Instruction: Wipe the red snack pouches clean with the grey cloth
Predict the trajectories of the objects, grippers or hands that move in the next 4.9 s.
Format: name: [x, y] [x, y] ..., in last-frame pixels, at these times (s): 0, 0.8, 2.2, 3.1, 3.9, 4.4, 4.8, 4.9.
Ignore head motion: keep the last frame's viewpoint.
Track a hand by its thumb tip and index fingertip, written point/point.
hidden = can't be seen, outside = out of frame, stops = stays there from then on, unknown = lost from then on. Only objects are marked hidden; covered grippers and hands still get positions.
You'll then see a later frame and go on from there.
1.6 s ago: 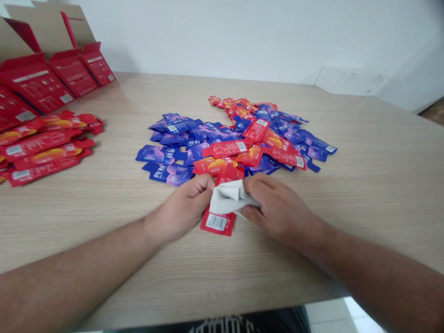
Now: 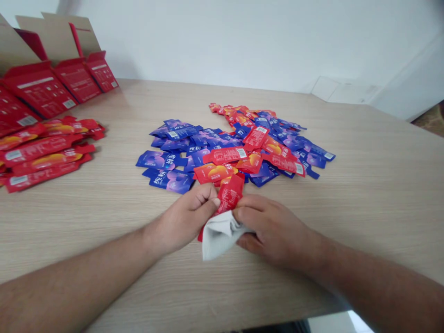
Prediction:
grey cloth: [221, 234] [218, 243] [238, 213] [233, 221] [227, 230] [227, 232] [244, 212] [237, 219]
red snack pouch: [226, 202] [224, 205] [208, 202] hidden hidden hidden hidden hidden
red snack pouch: [225, 155] [225, 155] [225, 155] [225, 155] [225, 155] [234, 153] [213, 173] [218, 195]
left hand: [224, 199]/[214, 210] [224, 200]/[215, 211] [205, 184]/[197, 193] unknown
right hand: [238, 228]/[241, 226] [237, 233]/[238, 231] [242, 221]/[244, 216] [242, 226]/[240, 221] [240, 236]/[241, 230] [239, 237]/[241, 231] [245, 224]/[250, 214] [243, 230]/[245, 221]

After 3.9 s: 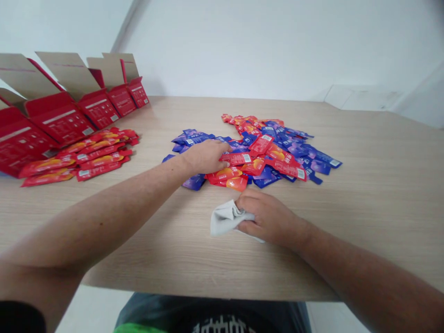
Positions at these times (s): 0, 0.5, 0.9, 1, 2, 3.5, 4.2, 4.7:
grey cloth: [228, 217] [227, 218] [240, 201] [235, 207] [239, 211] [239, 189] [237, 192] [230, 204]
red snack pouch: [236, 158] [239, 158] [219, 172] [222, 188] [226, 193] [229, 209] [228, 210] [230, 190]
left hand: [227, 164]/[230, 151] [226, 157]/[226, 155] [213, 174]/[214, 174] [217, 187]/[216, 188] [226, 186]/[221, 193] [229, 195]/[222, 198] stops
right hand: [238, 223]/[239, 218] [237, 223]/[239, 219] [240, 210]/[245, 203] [238, 215]/[241, 209] [233, 210]/[237, 207] [244, 201]/[243, 197] [244, 202]/[243, 198] [242, 209]/[240, 206]

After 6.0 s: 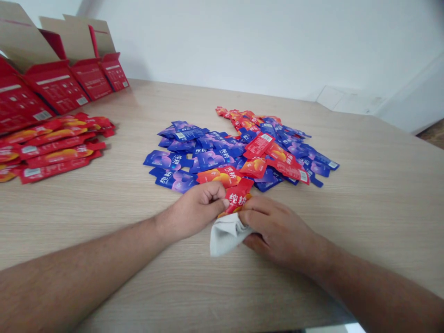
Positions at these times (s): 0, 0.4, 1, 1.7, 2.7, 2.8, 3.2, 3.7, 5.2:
grey cloth: [227, 234] [232, 220] [243, 197] [242, 199] [228, 234] [239, 205] [241, 201] [245, 196] [233, 213]
red snack pouch: [234, 203] [235, 198] [230, 220] [230, 221] [235, 202] [229, 225] [229, 223] [229, 228] [232, 195]
left hand: [232, 202]/[222, 208] [231, 203]/[222, 209] [232, 203]/[224, 208] [231, 201]/[223, 207] [231, 200]/[222, 208] [231, 201]/[223, 208] [231, 202]/[222, 208] [234, 215]/[229, 217] [230, 197]/[221, 204]
right hand: [246, 227]/[244, 223] [247, 220]/[247, 215] [249, 211]/[253, 208] [248, 214]/[250, 210] [245, 229]/[243, 227] [247, 218]/[249, 214] [247, 216]/[249, 212] [249, 205]/[258, 203] [246, 221]/[248, 218]

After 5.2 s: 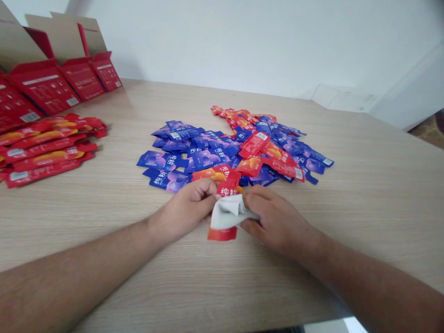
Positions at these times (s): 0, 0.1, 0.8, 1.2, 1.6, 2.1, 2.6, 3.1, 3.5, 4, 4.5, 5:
grey cloth: [229, 212] [223, 232] [246, 188] [236, 205] [231, 208] [225, 226] [236, 201] [253, 195] [258, 205] [256, 210] [255, 203] [247, 198]
red snack pouch: [227, 194] [228, 199] [228, 223] [226, 238] [225, 228] [228, 197] [226, 233] [225, 216] [209, 209] [224, 212] [226, 219] [222, 227]
left hand: [225, 196]/[216, 203] [224, 196]/[216, 202] [230, 217]/[230, 219] [230, 220]/[228, 221] [225, 199]/[217, 205] [224, 195]/[216, 201] [233, 219]/[231, 221] [227, 202]/[216, 207] [223, 197]/[221, 205] [227, 194]/[230, 202] [225, 205]/[216, 209] [223, 211]/[216, 212]
right hand: [242, 220]/[244, 216] [239, 228]/[239, 224] [249, 202]/[255, 199] [248, 204]/[253, 202] [244, 215]/[248, 212] [240, 226]/[240, 223] [247, 207]/[253, 204] [249, 201]/[253, 193] [259, 204]/[245, 186] [250, 208]/[242, 195] [248, 193]/[249, 188] [246, 196]/[253, 192]

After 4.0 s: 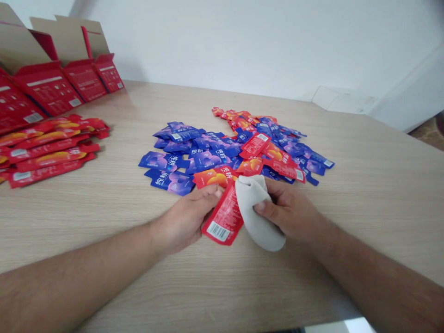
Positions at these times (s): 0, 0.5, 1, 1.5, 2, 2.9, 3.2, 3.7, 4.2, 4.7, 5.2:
grey cloth: [257, 211] [256, 204] [248, 199] [250, 196] [252, 194] [223, 239] [236, 204] [243, 200] [247, 196] [254, 184] [220, 236]
red snack pouch: [225, 213] [226, 220] [223, 227] [224, 227] [228, 214] [227, 201] [223, 195] [227, 229] [227, 227] [229, 224] [228, 201]
left hand: [228, 194]/[231, 203] [226, 206]/[217, 210] [224, 211]/[217, 213] [224, 212]/[217, 213] [226, 201]/[218, 207] [224, 193]/[216, 196] [222, 191]/[215, 193] [228, 210]/[221, 213] [228, 210]/[220, 215] [229, 206]/[220, 212] [226, 196]/[219, 202]
right hand: [251, 209]/[243, 196] [249, 194]/[250, 189] [247, 197]/[254, 193] [247, 198]/[253, 195] [248, 200]/[255, 196] [240, 230]/[242, 227] [241, 217]/[247, 213] [245, 203]/[252, 198] [247, 196]/[255, 193] [251, 188]/[257, 184] [239, 230]/[240, 227]

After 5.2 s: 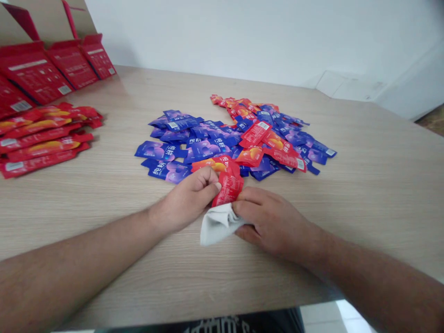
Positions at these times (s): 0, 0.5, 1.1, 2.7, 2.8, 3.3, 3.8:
grey cloth: [219, 224] [229, 201] [224, 227] [249, 187] [249, 187] [265, 170] [264, 169]
red snack pouch: [212, 165] [212, 165] [212, 165] [212, 165] [212, 165] [212, 165] [225, 165]
right hand: [237, 218]/[238, 215] [238, 213]/[240, 208] [238, 218]/[241, 215] [245, 184]/[255, 186] [246, 184]/[254, 184] [261, 165]/[260, 157] [263, 164]/[260, 152]

